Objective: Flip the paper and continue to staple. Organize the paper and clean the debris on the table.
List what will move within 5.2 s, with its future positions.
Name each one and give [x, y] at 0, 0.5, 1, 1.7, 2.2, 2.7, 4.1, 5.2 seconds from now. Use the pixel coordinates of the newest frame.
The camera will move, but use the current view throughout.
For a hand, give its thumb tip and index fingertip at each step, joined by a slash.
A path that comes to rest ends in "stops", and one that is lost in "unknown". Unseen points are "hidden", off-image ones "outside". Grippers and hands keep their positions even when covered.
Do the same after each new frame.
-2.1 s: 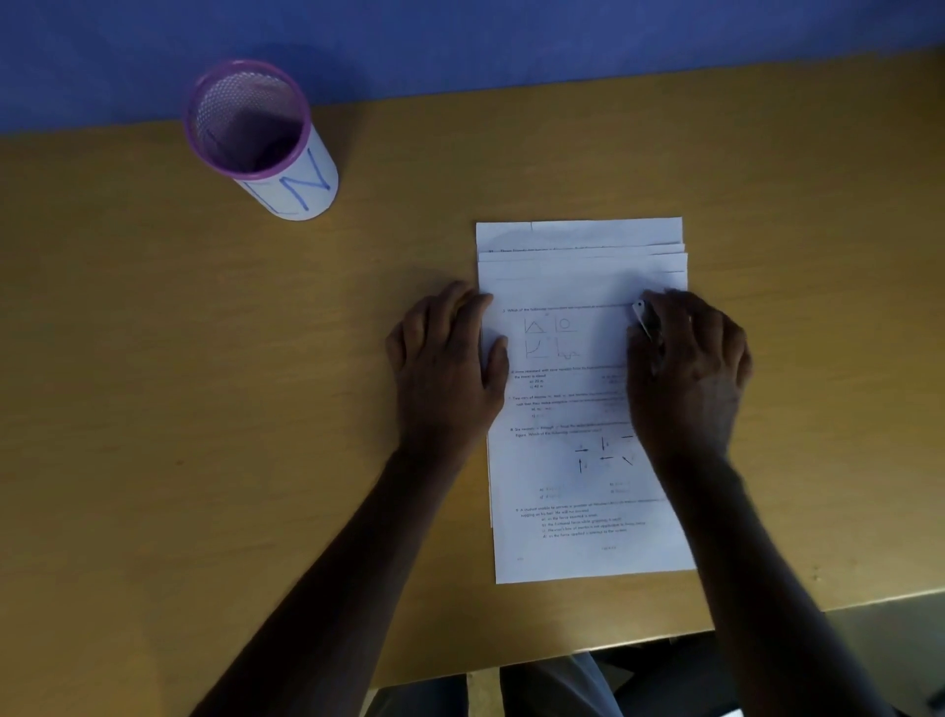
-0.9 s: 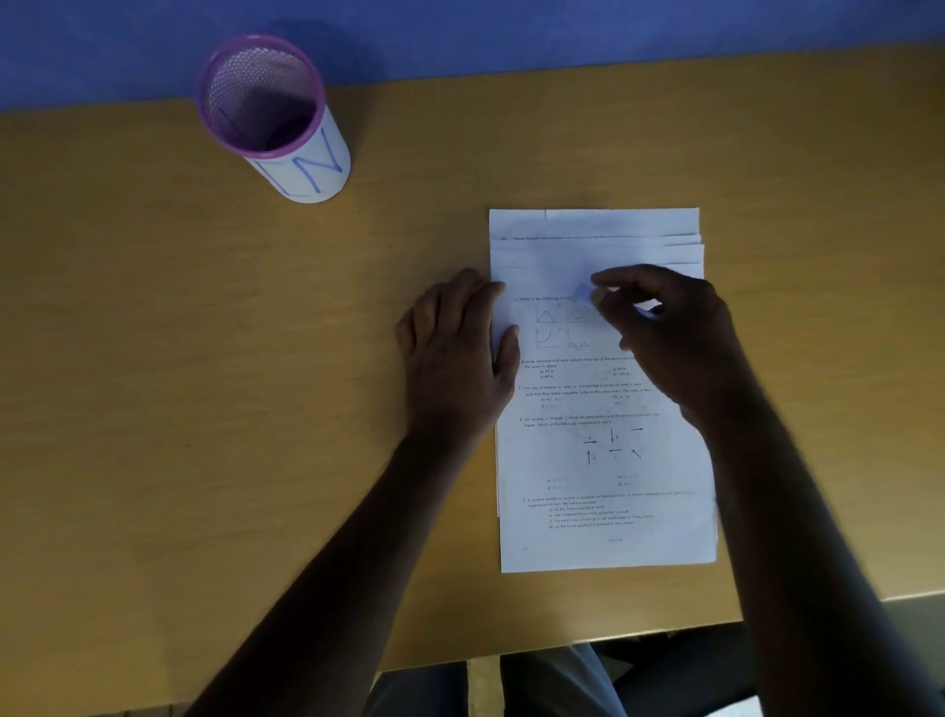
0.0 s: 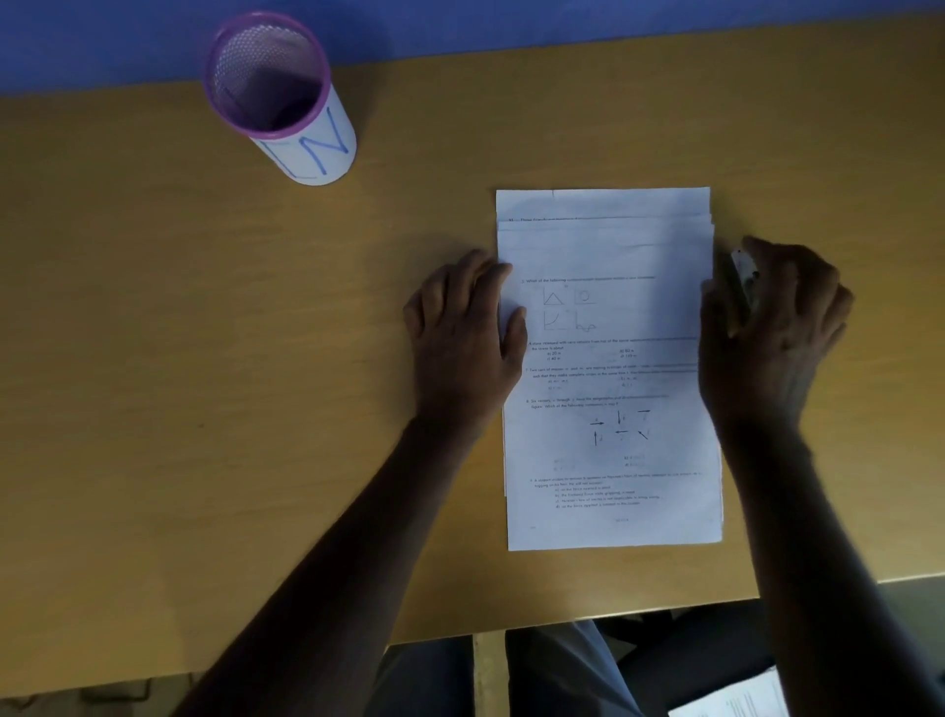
stack of printed white paper: [610, 367] [610, 367] [610, 376] [608, 377] [608, 378] [607, 378] [608, 377] [634, 366]
small blue and orange stapler: [747, 276] [753, 296] [753, 296] [753, 296] [753, 296] [753, 296] [753, 296] [757, 147]
left hand: [512, 312]/[494, 274] [567, 330]/[510, 270] [547, 305]/[488, 257] [527, 301]/[503, 290] [561, 296]/[516, 284] [567, 290]/[518, 282] [513, 308]/[472, 244] [547, 310]/[544, 270]
right hand: [720, 287]/[754, 249] [619, 360]/[670, 309] [620, 358]/[672, 307] [617, 358]/[670, 308] [618, 356]/[671, 309] [618, 358]/[670, 309] [625, 355]/[666, 310] [756, 172]/[768, 139]

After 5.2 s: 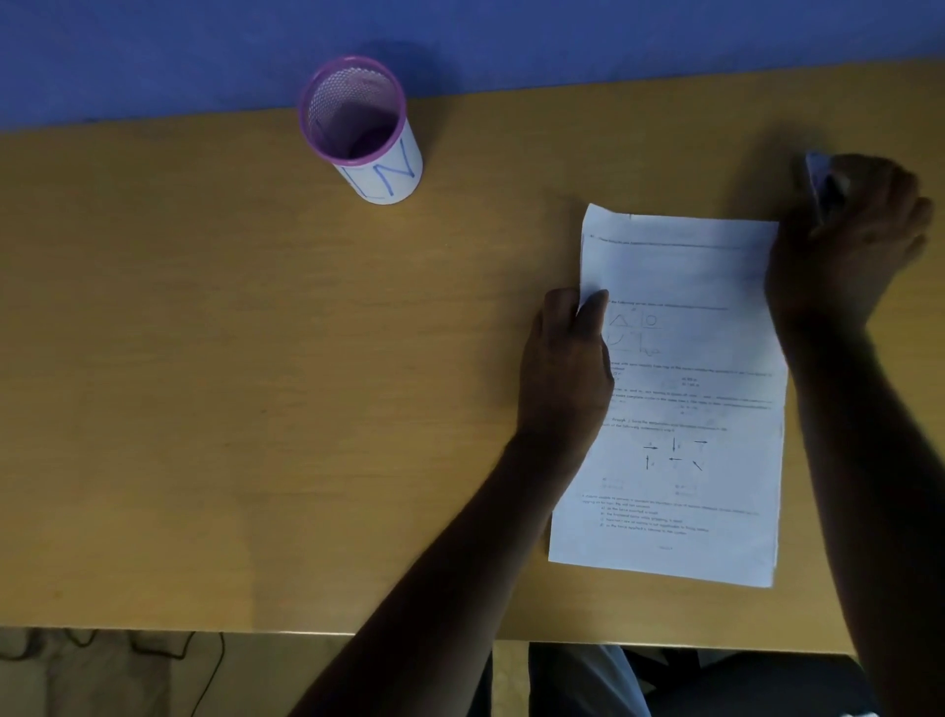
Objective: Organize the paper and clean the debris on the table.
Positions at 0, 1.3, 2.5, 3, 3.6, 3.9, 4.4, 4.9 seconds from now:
left hand: [592, 333]/[592, 295] [501, 325]/[472, 278] stops
right hand: [820, 212]/[836, 179] [503, 216]/[499, 206] [508, 216]/[513, 205] [513, 225]/[522, 205] [514, 218]/[523, 200] [512, 239]/[521, 201] [508, 221]/[520, 200] [432, 105]/[431, 108]

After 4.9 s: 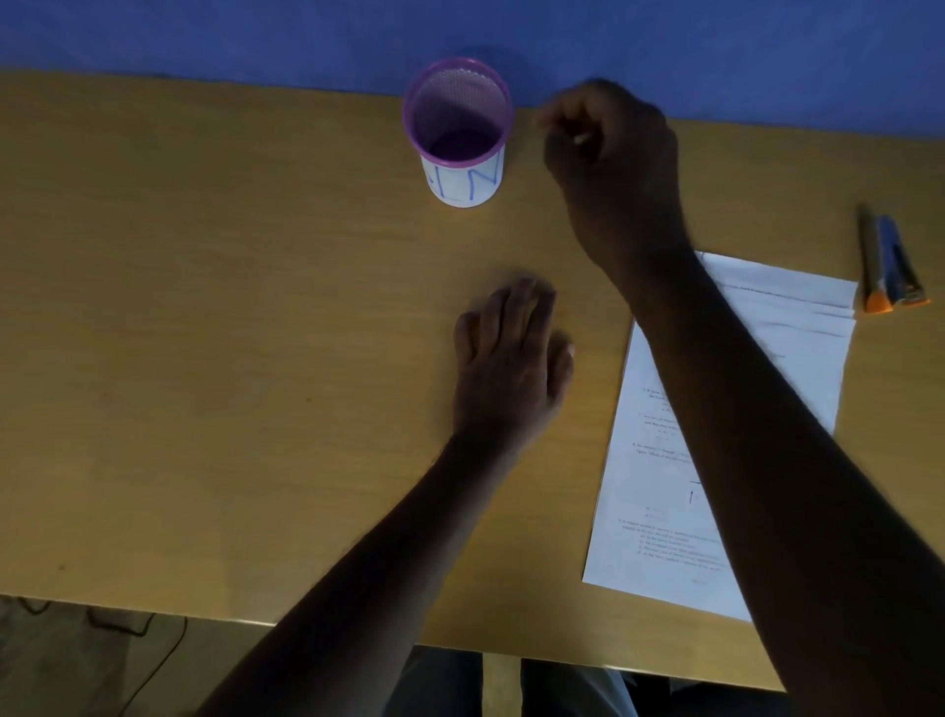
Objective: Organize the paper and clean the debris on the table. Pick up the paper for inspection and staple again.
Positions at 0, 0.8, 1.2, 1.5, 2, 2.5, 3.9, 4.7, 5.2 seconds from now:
stack of printed white paper: [723, 433] [723, 433] [723, 433] [723, 433] [726, 433] [735, 443] outside [851, 301] [827, 309]
left hand: [562, 345]/[536, 294] [557, 344]/[537, 293] [559, 342]/[540, 289] [646, 383]/[620, 321] [647, 382]/[622, 318] [650, 385]/[623, 321] [785, 122]/[766, 86] [712, 272]/[742, 233] [694, 243]/[701, 234]
right hand: [551, 125]/[543, 127] [671, 265]/[663, 245] [788, 439]/[848, 433] [810, 423]/[851, 429] [811, 396]/[820, 418] [805, 392]/[798, 420] outside [915, 351]/[930, 301] outside/[928, 324]

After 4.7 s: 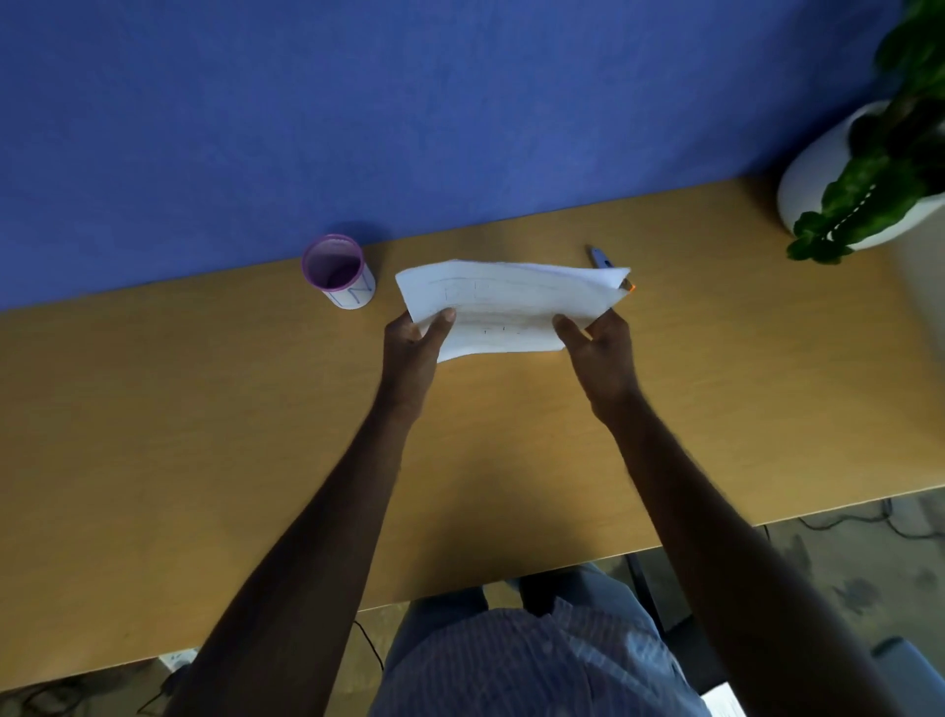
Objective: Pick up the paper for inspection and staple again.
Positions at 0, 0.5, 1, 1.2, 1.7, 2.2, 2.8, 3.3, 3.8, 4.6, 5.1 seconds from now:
stack of printed white paper: [509, 308] [508, 314] [503, 352] [506, 353] [498, 359] [497, 358] [508, 332] [509, 320] [498, 284] [514, 294] [510, 291]
small blue and orange stapler: [605, 266] [605, 266] [605, 266] [605, 266] [605, 266] [623, 254] [633, 281] [617, 333] [619, 327] [623, 314] [623, 314]
left hand: [452, 312]/[455, 293] [443, 301]/[453, 295] [437, 284]/[451, 290] [446, 283]/[457, 297] [453, 290]/[460, 306] [455, 287]/[463, 303] [456, 263]/[471, 267] [431, 256]/[441, 250] [401, 278]/[404, 272] [425, 327]/[429, 317] [423, 316]/[425, 299]
right hand: [559, 320]/[559, 296] [565, 311]/[562, 307] [554, 336]/[553, 334] [562, 302]/[565, 318] [595, 296]/[628, 277] [604, 260]/[627, 251] [623, 287]/[639, 265] [609, 339]/[636, 315] [594, 302]/[580, 286] [596, 306]/[589, 282] [585, 305]/[580, 292]

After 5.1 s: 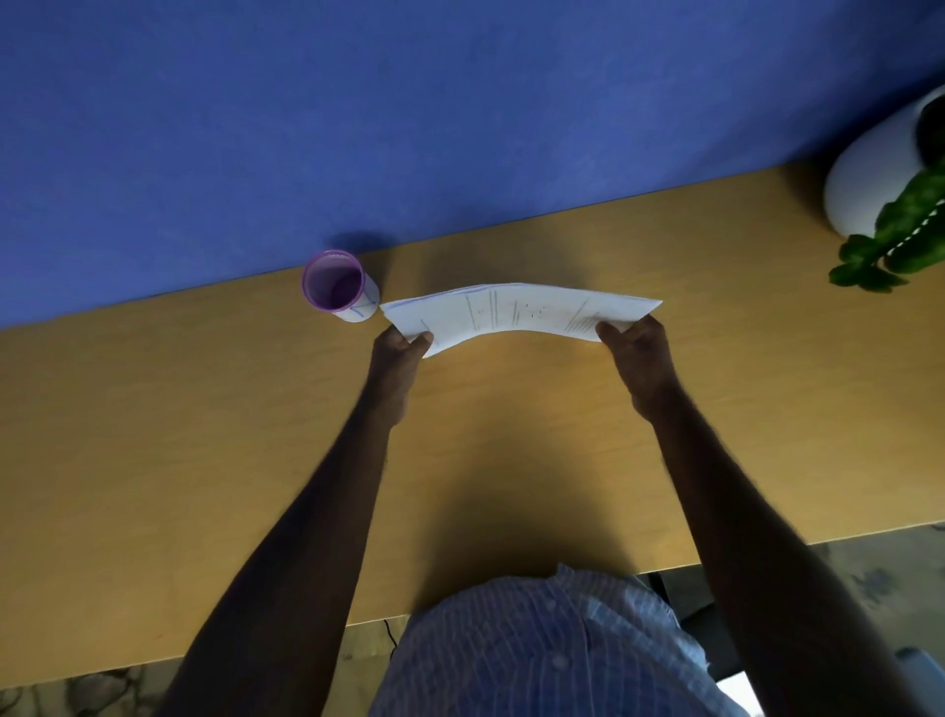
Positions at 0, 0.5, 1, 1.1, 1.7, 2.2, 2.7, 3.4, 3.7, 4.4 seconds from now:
stack of printed white paper: [520, 309] [531, 287] [513, 273] [505, 248] [517, 292] [517, 290] [517, 291] [524, 298] [519, 306] [495, 356]
left hand: [429, 337]/[431, 318] [438, 304]/[438, 287] [445, 267]/[447, 245] [437, 252]/[444, 233] [455, 279]/[463, 261] [450, 235]/[458, 252] [438, 228]/[455, 239] [453, 253]/[460, 251] [431, 239]/[445, 244] [452, 314]/[462, 320]
right hand: [600, 327]/[595, 311] [598, 350]/[592, 330] [596, 335]/[604, 313] [592, 320]/[605, 293] [571, 309]/[577, 278] [572, 315]/[578, 289] [559, 294]/[572, 261] [600, 246]/[584, 255] [579, 292]/[575, 290] [618, 355]/[653, 338]

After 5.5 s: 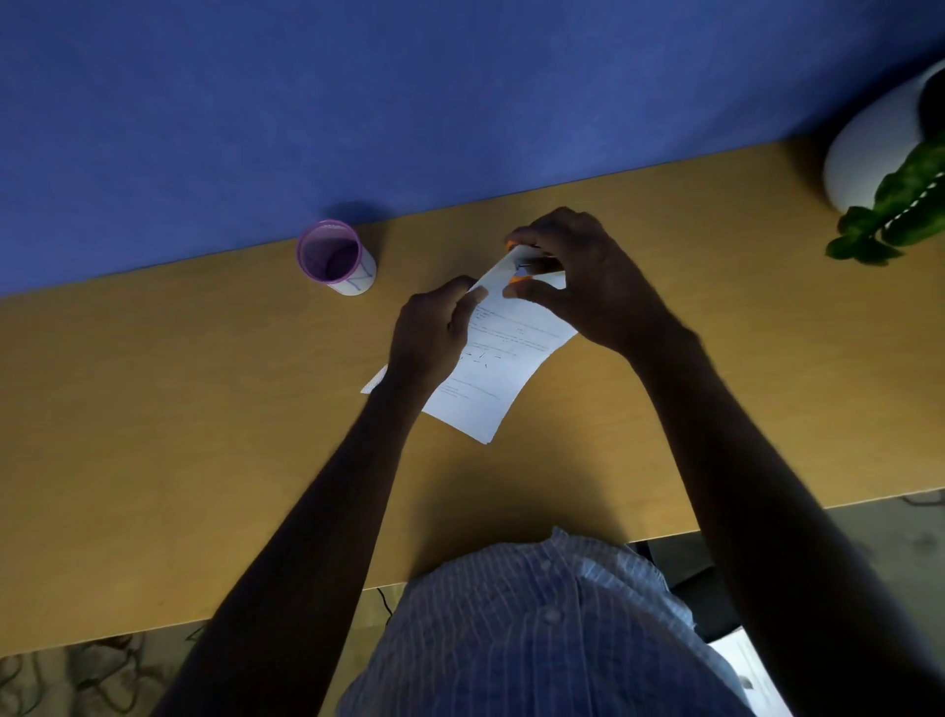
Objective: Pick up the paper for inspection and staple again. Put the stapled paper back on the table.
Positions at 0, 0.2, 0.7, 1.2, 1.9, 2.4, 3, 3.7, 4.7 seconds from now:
stack of printed white paper: [484, 352] [483, 353] [490, 350] [494, 337] [496, 334] [499, 341] [503, 351] [494, 329] [488, 326]
small blue and orange stapler: [534, 266] [535, 271] [536, 263] [611, 229] [608, 211] [612, 219] stops
left hand: [478, 292]/[474, 298] [482, 293]/[474, 294] [478, 290]/[473, 309] [448, 289]/[455, 313] [447, 287]/[455, 308] [440, 293]/[453, 300] [438, 378]/[447, 383] [440, 402]/[428, 392] [443, 420]/[432, 384]
right hand: [512, 288]/[519, 239] [510, 288]/[517, 252] [520, 263]/[527, 241] [612, 241]/[622, 219] [614, 226]/[626, 201] [564, 360]/[561, 360] [574, 413]/[574, 395] [579, 393]/[572, 359] [552, 402]/[560, 369]

